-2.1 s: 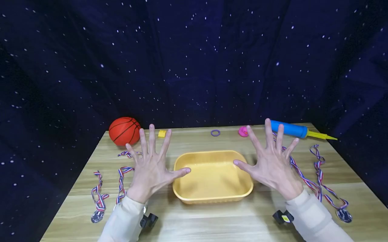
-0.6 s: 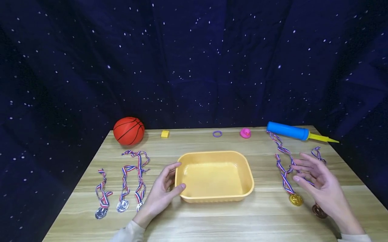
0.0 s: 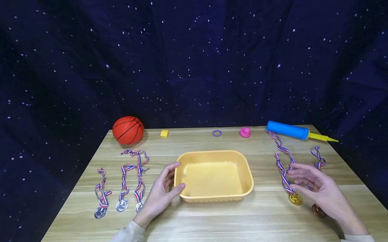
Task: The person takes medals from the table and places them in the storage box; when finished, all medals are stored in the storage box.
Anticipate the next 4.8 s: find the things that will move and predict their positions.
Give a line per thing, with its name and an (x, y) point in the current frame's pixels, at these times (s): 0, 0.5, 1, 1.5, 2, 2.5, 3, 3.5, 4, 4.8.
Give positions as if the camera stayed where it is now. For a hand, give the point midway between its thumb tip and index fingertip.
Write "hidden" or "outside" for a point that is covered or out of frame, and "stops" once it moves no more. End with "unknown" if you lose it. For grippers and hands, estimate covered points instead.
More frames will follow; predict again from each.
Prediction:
gold medal with striped ribbon: (295, 199) (295, 199) (294, 197) (288, 188) (286, 178) (282, 162) (268, 142) (245, 146) (234, 163) (228, 180)
right hand: (285, 175) (286, 188) (285, 193) (280, 184) (281, 173) (276, 157) (265, 138) (244, 142) (232, 158) (225, 174)

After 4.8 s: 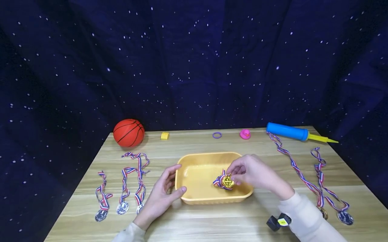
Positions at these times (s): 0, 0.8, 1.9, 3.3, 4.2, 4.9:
gold medal with striped ribbon: (228, 181) (228, 189) stops
bronze medal with striped ribbon: (323, 213) (323, 213) (323, 213) (323, 213) (318, 211) (309, 203)
right hand: (225, 175) (223, 172) (279, 153) (315, 193) (309, 208) (300, 198)

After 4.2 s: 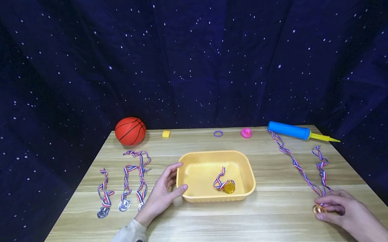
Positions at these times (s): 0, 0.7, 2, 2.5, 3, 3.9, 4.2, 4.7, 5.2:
bronze medal with striped ribbon: (319, 210) (310, 201) (294, 161) (285, 150) (273, 134) (239, 93) (225, 95) (211, 126) (212, 144)
right hand: (310, 207) (301, 197) (287, 161) (276, 151) (265, 134) (232, 94) (220, 94) (207, 126) (207, 144)

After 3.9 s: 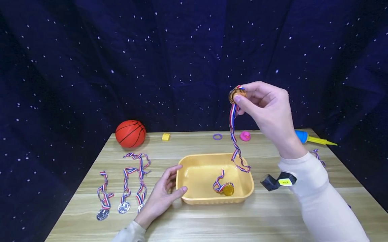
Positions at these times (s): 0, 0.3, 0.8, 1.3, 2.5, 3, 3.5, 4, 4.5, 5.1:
bronze medal with striped ribbon: (238, 96) (225, 98) (211, 128) (212, 146) (208, 186) stops
right hand: (231, 97) (219, 97) (207, 128) (207, 146) (204, 181) (205, 168) (242, 143) (303, 142) (339, 167) (339, 190)

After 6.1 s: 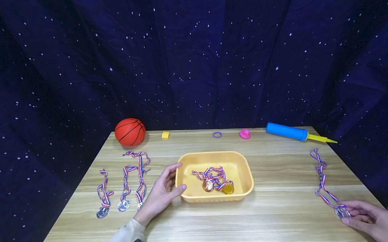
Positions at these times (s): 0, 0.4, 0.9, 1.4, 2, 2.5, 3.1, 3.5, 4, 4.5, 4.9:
silver medal with striped ribbon: (343, 213) (337, 213) (324, 200) (314, 178) (296, 157) (284, 141) (262, 110) (247, 115) (237, 142) (230, 160) (226, 169)
right hand: (331, 209) (328, 207) (319, 198) (308, 178) (290, 156) (279, 140) (259, 110) (244, 115) (232, 139) (227, 157) (222, 165)

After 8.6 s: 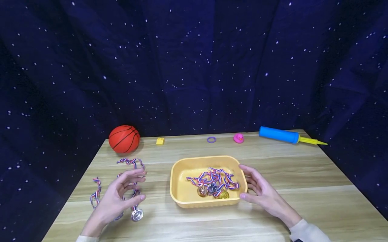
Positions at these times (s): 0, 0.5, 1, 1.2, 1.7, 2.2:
silver medal with striped ribbon: (137, 215) (137, 215) (137, 214) (137, 213) (136, 212) (138, 199)
left hand: (142, 181) (138, 201) (139, 209) (139, 210) (139, 210) (141, 198)

